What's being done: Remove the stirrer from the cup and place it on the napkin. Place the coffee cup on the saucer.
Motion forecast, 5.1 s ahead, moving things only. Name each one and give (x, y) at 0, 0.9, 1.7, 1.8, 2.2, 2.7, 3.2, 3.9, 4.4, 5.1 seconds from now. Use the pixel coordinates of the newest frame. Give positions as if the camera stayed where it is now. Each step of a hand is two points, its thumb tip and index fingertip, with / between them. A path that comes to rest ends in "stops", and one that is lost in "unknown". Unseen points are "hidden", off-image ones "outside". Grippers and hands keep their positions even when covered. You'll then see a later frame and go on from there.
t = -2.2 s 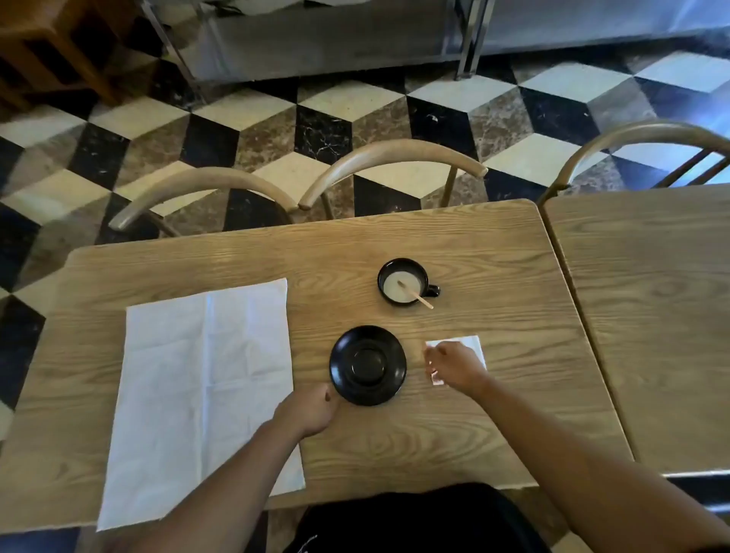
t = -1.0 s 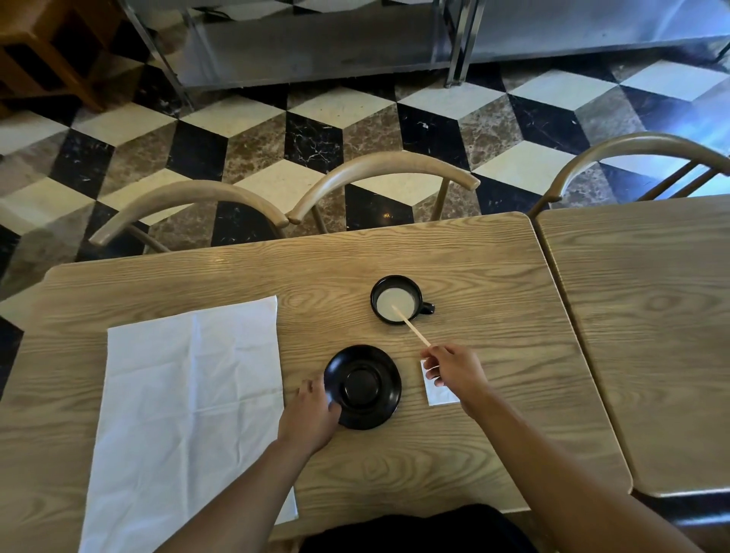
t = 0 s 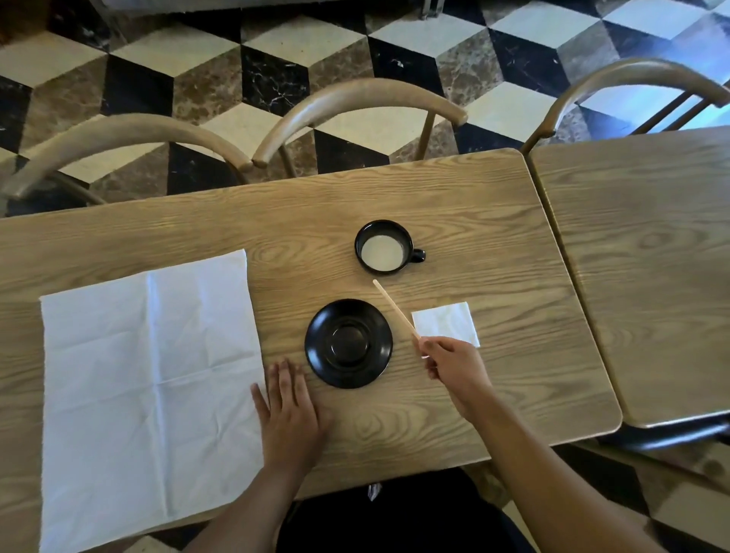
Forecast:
wooden stirrer: (397, 310) (454, 356) (445, 350) stops
black coffee cup: (383, 247) (383, 247) (383, 247) (383, 247) (383, 247) (385, 248) (381, 248) (379, 253) (367, 300) (349, 339)
left hand: (321, 410)/(296, 383) (316, 381)/(295, 348) stops
right hand: (420, 343)/(413, 348) (463, 386)/(462, 394) (451, 326)/(444, 330) (443, 300)/(436, 305) (433, 253)/(423, 258) (417, 247)/(409, 254) (414, 251)/(407, 260) (413, 263)/(405, 278) (405, 308)/(400, 324) (387, 339)/(378, 354)

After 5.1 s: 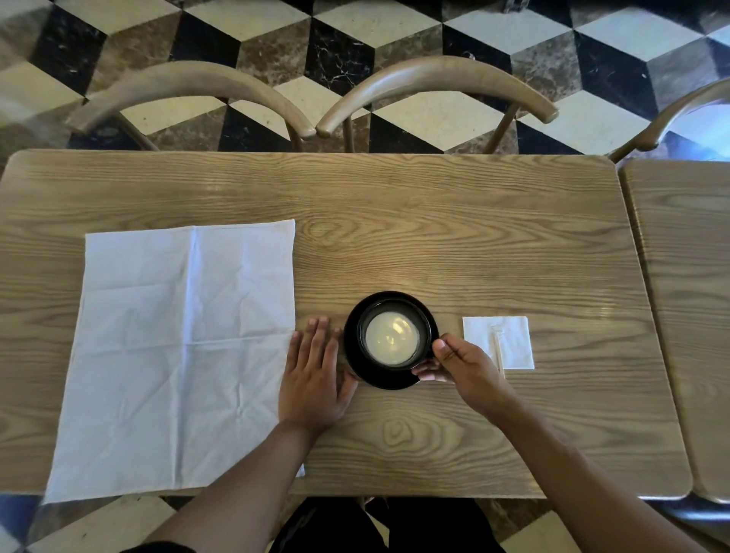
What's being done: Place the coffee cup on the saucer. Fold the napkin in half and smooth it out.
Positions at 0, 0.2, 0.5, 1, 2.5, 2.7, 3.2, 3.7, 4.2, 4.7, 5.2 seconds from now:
left hand: (352, 371)/(333, 332) (353, 371)/(333, 332) (352, 371)/(334, 331) (351, 372)/(332, 331) (354, 370)/(334, 331) (349, 373)/(331, 335) (318, 453)/(296, 403) (278, 516)/(260, 471) outside/(237, 549) outside outside
right hand: (435, 342)/(422, 357) (433, 341)/(421, 356) (431, 341)/(425, 358) (434, 337)/(429, 354) (455, 345)/(439, 342) (447, 366)/(434, 359) (402, 423)/(399, 406) (344, 471)/(349, 443) (346, 502)/(346, 482) (258, 516)/(273, 505) (218, 536)/(223, 549)

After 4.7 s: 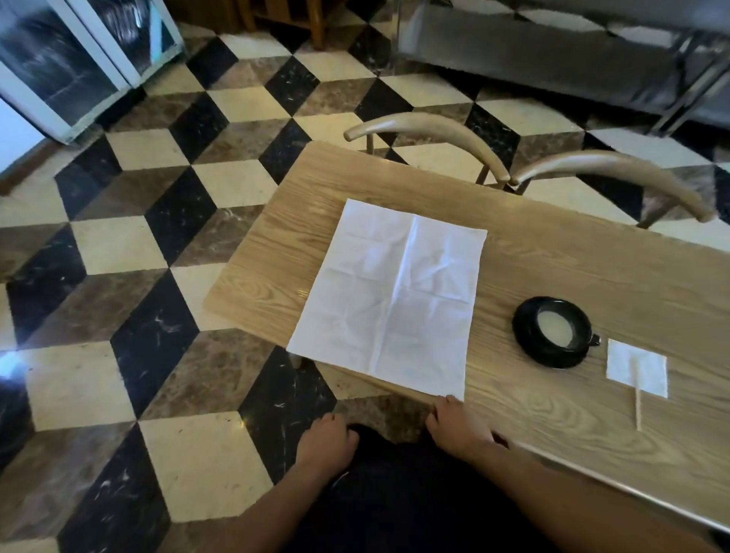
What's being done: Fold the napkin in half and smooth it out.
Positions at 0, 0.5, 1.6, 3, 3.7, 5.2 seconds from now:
left hand: (350, 430)/(342, 428) (328, 426)/(324, 427) (371, 267)/(368, 266) (355, 201)/(357, 202) (361, 187)/(358, 192) (380, 249)/(380, 228)
right hand: (431, 413)/(435, 415) (407, 411)/(408, 421) (422, 279)/(421, 281) (478, 246)/(475, 232) (492, 237)/(494, 227) (393, 246)/(411, 232)

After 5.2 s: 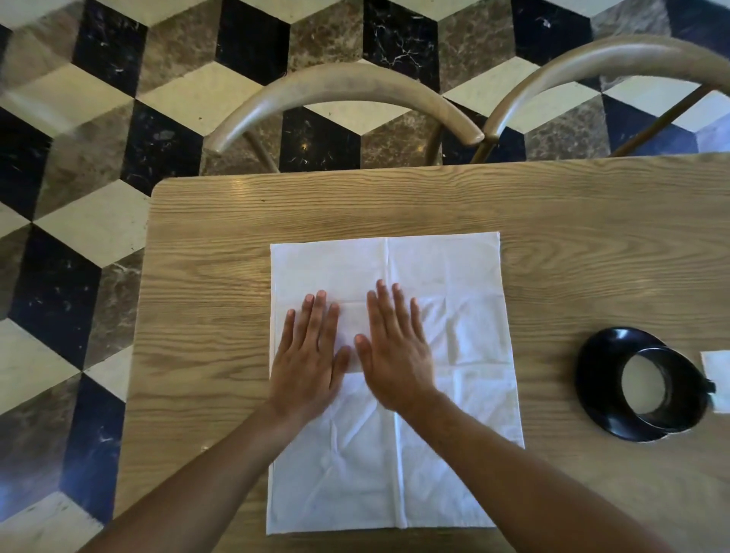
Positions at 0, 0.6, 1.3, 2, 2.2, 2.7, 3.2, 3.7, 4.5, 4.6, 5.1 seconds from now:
large white cloth napkin: (392, 371) (392, 371) (392, 371) (392, 371) (392, 371) (392, 371) (394, 380) (393, 352) (397, 397) (397, 410) (393, 411)
left hand: (343, 344)/(328, 305) (353, 362)/(324, 311) (337, 426)/(323, 378) (335, 473)/(315, 420) (338, 479)/(316, 421) (293, 295)/(263, 272) (277, 267)/(274, 276) (265, 219)/(268, 231) (253, 400)/(248, 393) (260, 436)/(256, 432) (266, 481)/(266, 480)
right hand: (362, 335)/(378, 295) (450, 345)/(477, 304) (461, 424)/(480, 377) (466, 462)/(481, 410) (462, 462)/(476, 410) (485, 292)/(499, 274) (491, 250)/(490, 248) (504, 215)/(511, 216) (553, 371)/(537, 374) (551, 402)/(537, 408) (537, 461)/(537, 478)

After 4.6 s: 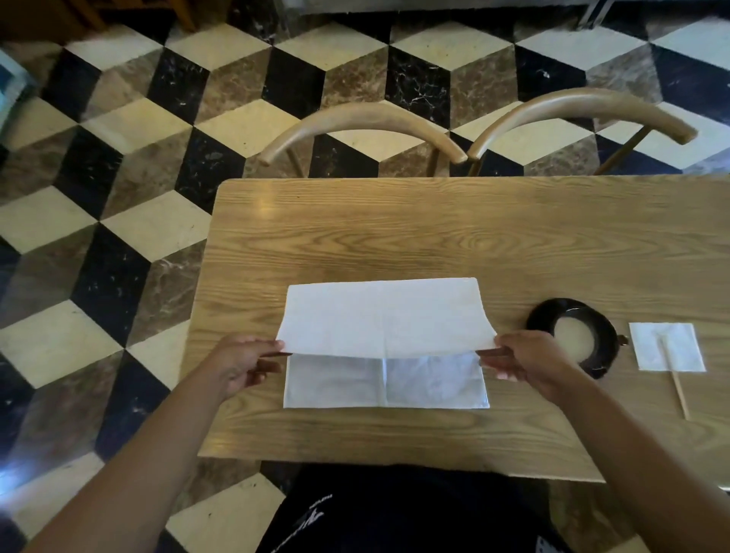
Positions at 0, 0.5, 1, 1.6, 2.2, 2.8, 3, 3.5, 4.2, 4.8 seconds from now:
large white cloth napkin: (384, 339) (383, 350) stops
left hand: (285, 348)/(283, 347) (285, 394)/(284, 395) (288, 396)/(286, 400) (291, 402)/(286, 399) (295, 377)/(282, 370) (330, 333)/(314, 304) (332, 334)/(314, 302) (331, 335)/(316, 301) (321, 367)/(306, 331) (321, 368)/(305, 332)
right hand: (498, 341)/(488, 346) (491, 393)/(489, 404) (487, 400)/(481, 407) (490, 406)/(488, 405) (448, 378)/(452, 368) (340, 325)/(342, 299) (348, 324)/(359, 294) (435, 320)/(455, 292) (336, 365)/(348, 332) (433, 367)/(458, 332)

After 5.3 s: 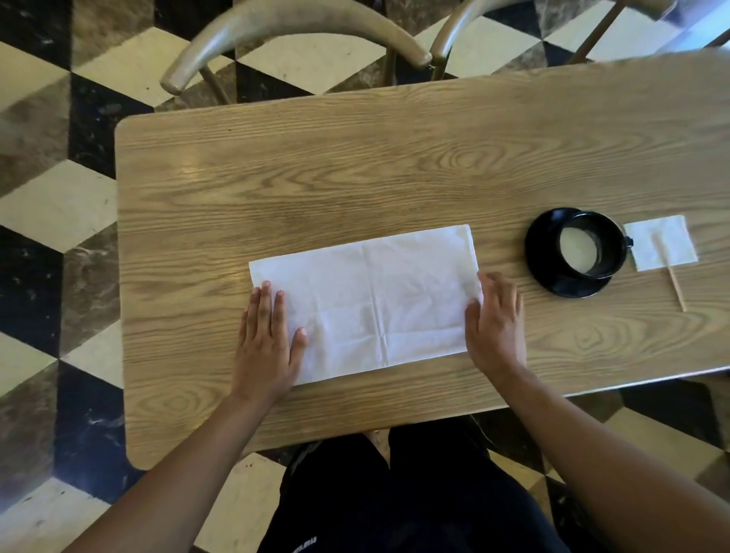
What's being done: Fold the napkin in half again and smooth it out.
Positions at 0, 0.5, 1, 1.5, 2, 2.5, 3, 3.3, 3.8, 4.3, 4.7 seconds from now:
large white cloth napkin: (373, 303) (373, 303) (373, 299) (375, 291) (374, 279) (362, 271) (355, 315) (353, 311) (357, 312) (359, 317) (360, 323)
left hand: (298, 330)/(274, 295) (269, 304)/(260, 276) (259, 273)/(260, 258) (254, 282)/(255, 279) (279, 349)/(276, 348) (302, 356)/(295, 359) (276, 269)/(308, 293) (308, 290)/(312, 296) (308, 292)/(310, 296) (299, 315)/(297, 319) (301, 361)/(295, 351)
right hand: (477, 303)/(480, 280) (477, 262)/(474, 253) (458, 240)/(459, 226) (453, 211)/(453, 206) (377, 166)/(389, 177) (304, 169)/(304, 166) (309, 287)/(304, 280) (335, 309)/(340, 299) (386, 297)/(358, 320) (417, 304)/(414, 308) (422, 351)/(417, 346)

